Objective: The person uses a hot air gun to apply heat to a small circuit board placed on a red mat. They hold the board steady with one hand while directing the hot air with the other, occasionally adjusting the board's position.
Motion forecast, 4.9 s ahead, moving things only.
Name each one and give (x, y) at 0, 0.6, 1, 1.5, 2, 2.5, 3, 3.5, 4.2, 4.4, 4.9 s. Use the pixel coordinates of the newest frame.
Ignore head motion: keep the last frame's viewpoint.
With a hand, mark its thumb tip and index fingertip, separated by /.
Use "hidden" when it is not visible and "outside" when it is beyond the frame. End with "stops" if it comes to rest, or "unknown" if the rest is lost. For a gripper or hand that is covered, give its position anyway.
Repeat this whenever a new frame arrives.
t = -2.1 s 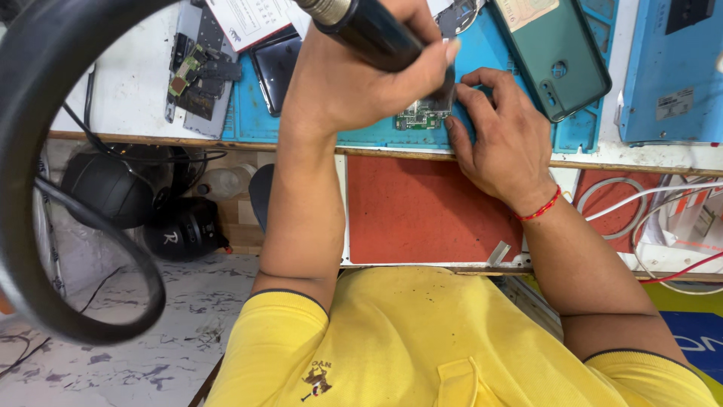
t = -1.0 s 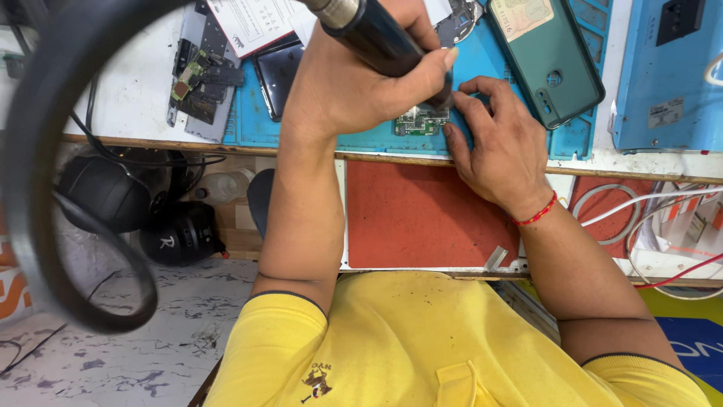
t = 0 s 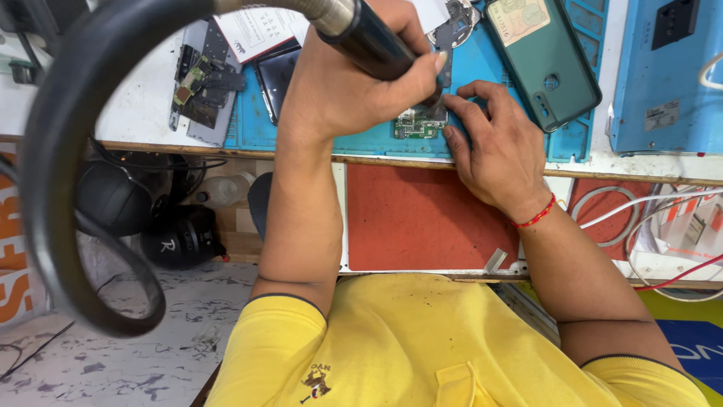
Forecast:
black hot air gun with hose: (375, 47) (337, 107) (324, 151) (317, 145) (323, 146) (316, 142) (327, 139) (336, 148) (330, 141) (330, 145) (329, 148)
left hand: (441, 59)/(424, 63) (380, 83)/(381, 75) (353, 133)/(354, 119) (347, 124)/(348, 112) (349, 122)/(352, 115) (348, 122)/(352, 111) (363, 127)/(361, 111) (371, 129)/(367, 112) (367, 129)/(366, 113) stops

